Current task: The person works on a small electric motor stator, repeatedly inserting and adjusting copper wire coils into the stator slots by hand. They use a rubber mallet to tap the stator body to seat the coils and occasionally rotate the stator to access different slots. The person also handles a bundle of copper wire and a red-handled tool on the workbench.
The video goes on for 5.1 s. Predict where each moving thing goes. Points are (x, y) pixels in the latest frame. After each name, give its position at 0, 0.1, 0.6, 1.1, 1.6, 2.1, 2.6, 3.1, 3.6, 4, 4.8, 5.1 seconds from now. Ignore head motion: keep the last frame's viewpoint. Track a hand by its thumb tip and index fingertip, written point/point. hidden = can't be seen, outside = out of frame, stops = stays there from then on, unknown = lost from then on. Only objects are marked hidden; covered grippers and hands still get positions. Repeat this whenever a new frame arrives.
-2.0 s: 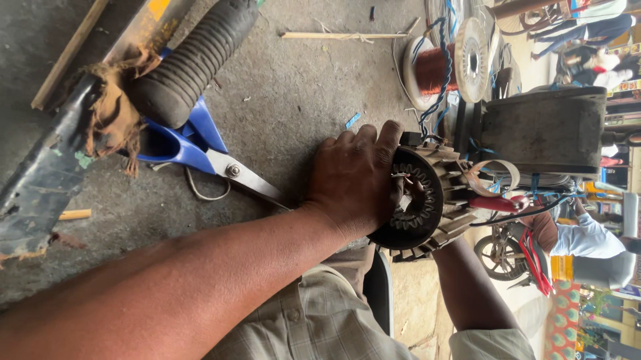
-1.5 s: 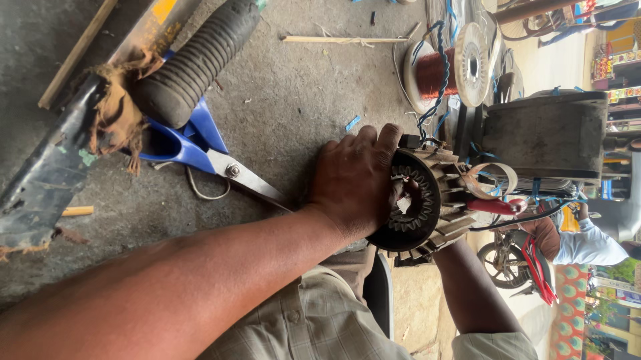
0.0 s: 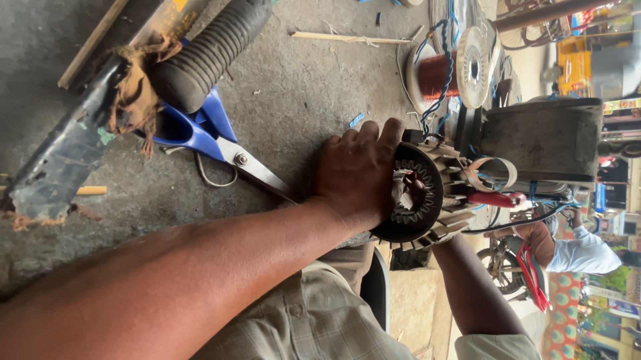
finned motor stator housing with red handle: (426, 192) (427, 193) (427, 194) (427, 194) (429, 195) (428, 195) (427, 196) (429, 194) (398, 192) (367, 188) (324, 192) (331, 190)
left hand: (399, 172)/(393, 128) (398, 170)/(394, 130) (404, 167)/(395, 130) (399, 172)/(393, 135) (400, 167)/(394, 131) (400, 168)/(396, 132) (403, 171)/(396, 133) (408, 168)/(396, 134) (387, 166)/(382, 133) (357, 144)/(359, 125) (261, 185)/(252, 166) (277, 173)/(262, 149)
right hand: (392, 165)/(393, 156) (391, 165)/(392, 156) (392, 165)/(392, 156) (394, 165)/(393, 157) (393, 166)/(392, 158) (399, 165)/(396, 159) (402, 167)/(399, 160) (399, 168)/(396, 163) (483, 169)/(483, 162) (435, 162)/(452, 112) (372, 169)/(383, 135) (375, 175)/(392, 131)

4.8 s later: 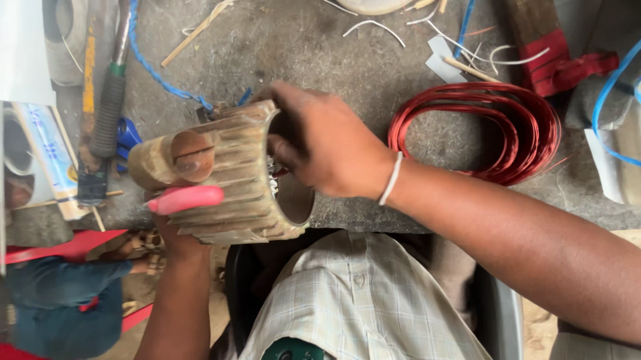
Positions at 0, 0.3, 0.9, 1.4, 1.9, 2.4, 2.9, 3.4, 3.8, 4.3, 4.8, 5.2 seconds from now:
finned motor stator housing with red handle: (232, 178) (226, 177) (229, 176) (261, 193) (240, 191) (228, 180) (241, 174) (323, 146) (347, 129) (371, 119) (378, 116) (370, 119)
left hand: (190, 178)/(191, 164) (190, 169)/(186, 152) (199, 174)/(183, 150) (209, 189)/(184, 166) (240, 200)/(218, 184) (218, 174)/(192, 149) (231, 176)/(196, 141) (242, 150)/(216, 115) (257, 147)/(219, 102) (256, 142)/(258, 153) (247, 140)/(240, 137) (245, 153)/(216, 116)
right hand: (272, 143)/(257, 99) (270, 151)/(257, 89) (280, 153)/(267, 83) (383, 154)/(350, 106) (281, 168)/(264, 89) (268, 159)/(272, 86) (284, 150)/(280, 78) (396, 159)/(373, 137) (448, 55)/(403, 93) (553, 12)/(486, 31) (591, 25)/(519, 28) (556, 30)/(484, 36)

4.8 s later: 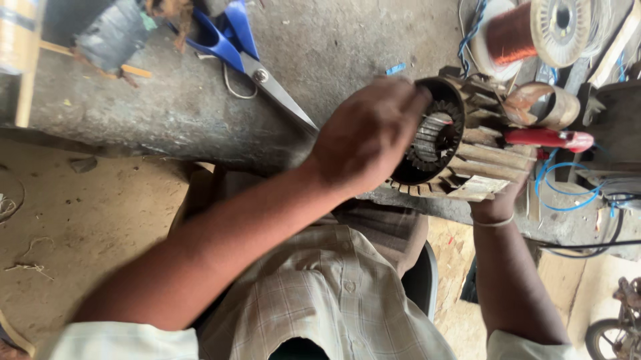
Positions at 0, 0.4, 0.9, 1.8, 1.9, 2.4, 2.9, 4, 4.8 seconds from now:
left hand: (427, 113)/(420, 107) (407, 121)/(412, 77) (409, 123)/(411, 116) (415, 137)/(402, 132) (417, 138)/(404, 130) (412, 115)/(419, 107) (410, 118)/(414, 93) (406, 129)/(405, 122) (402, 116)/(389, 122)
right hand: (530, 141)/(499, 127) (528, 136)/(490, 123) (517, 127)/(483, 122) (450, 175)/(448, 162) (448, 176)/(447, 160) (504, 128)/(479, 121) (517, 121)/(498, 129) (445, 165)/(440, 151) (462, 161)/(460, 146)

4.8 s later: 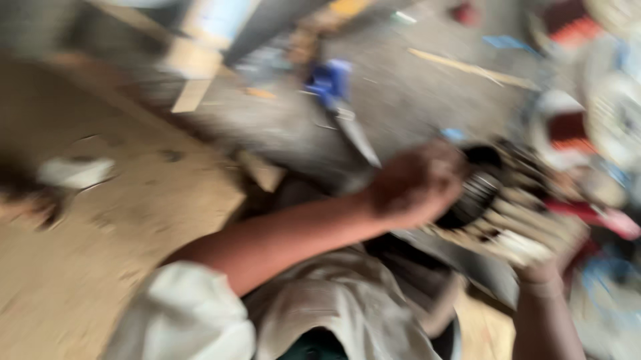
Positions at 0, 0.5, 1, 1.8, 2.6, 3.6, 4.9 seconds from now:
finned motor stator housing with red handle: (501, 203) (468, 184) (499, 193) (505, 199) (440, 184) (519, 197) (484, 184)
left hand: (452, 178)/(439, 180) (454, 145)/(444, 158) (445, 169)/(442, 161) (446, 172)/(456, 154) (404, 160)/(410, 143) (422, 215)/(442, 194) (422, 203)/(450, 189)

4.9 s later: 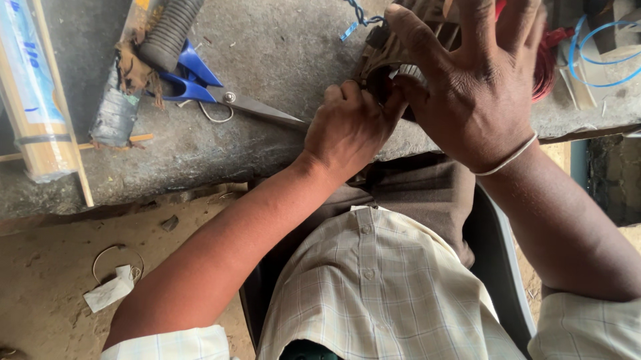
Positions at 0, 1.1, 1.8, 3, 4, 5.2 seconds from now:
finned motor stator housing with red handle: (413, 55) (401, 69) (448, 50) (461, 48) (432, 50) (425, 61)
left hand: (378, 115)/(391, 83) (391, 110)/(372, 108) (395, 80)/(365, 23) (408, 78)/(398, 50) (388, 102)/(375, 60) (393, 111)/(370, 107)
right hand: (415, 87)/(411, 28) (407, 89)/(410, 42) outside outside (396, 80)/outside (424, 91)/(418, 45)

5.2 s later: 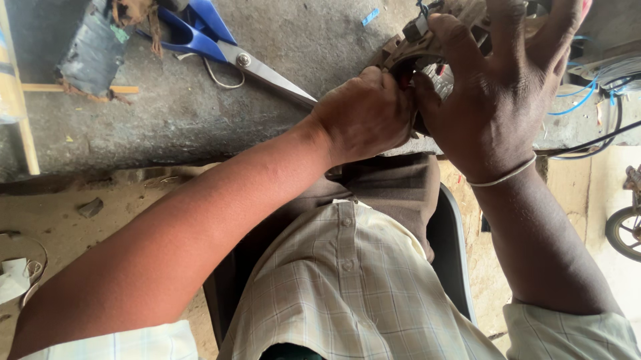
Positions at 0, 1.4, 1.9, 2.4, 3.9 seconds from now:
finned motor stator housing with red handle: (441, 65) (465, 55) (464, 51) stops
left hand: (395, 109)/(373, 101) (417, 68)/(406, 63) (428, 58)/(416, 59) (413, 54)/outside (403, 53)/(407, 50)
right hand: (438, 93)/(447, 46) (498, 19)/(492, 20) (500, 7)/(494, 18) (473, 70)/(462, 39) (478, 42)/(449, 10)

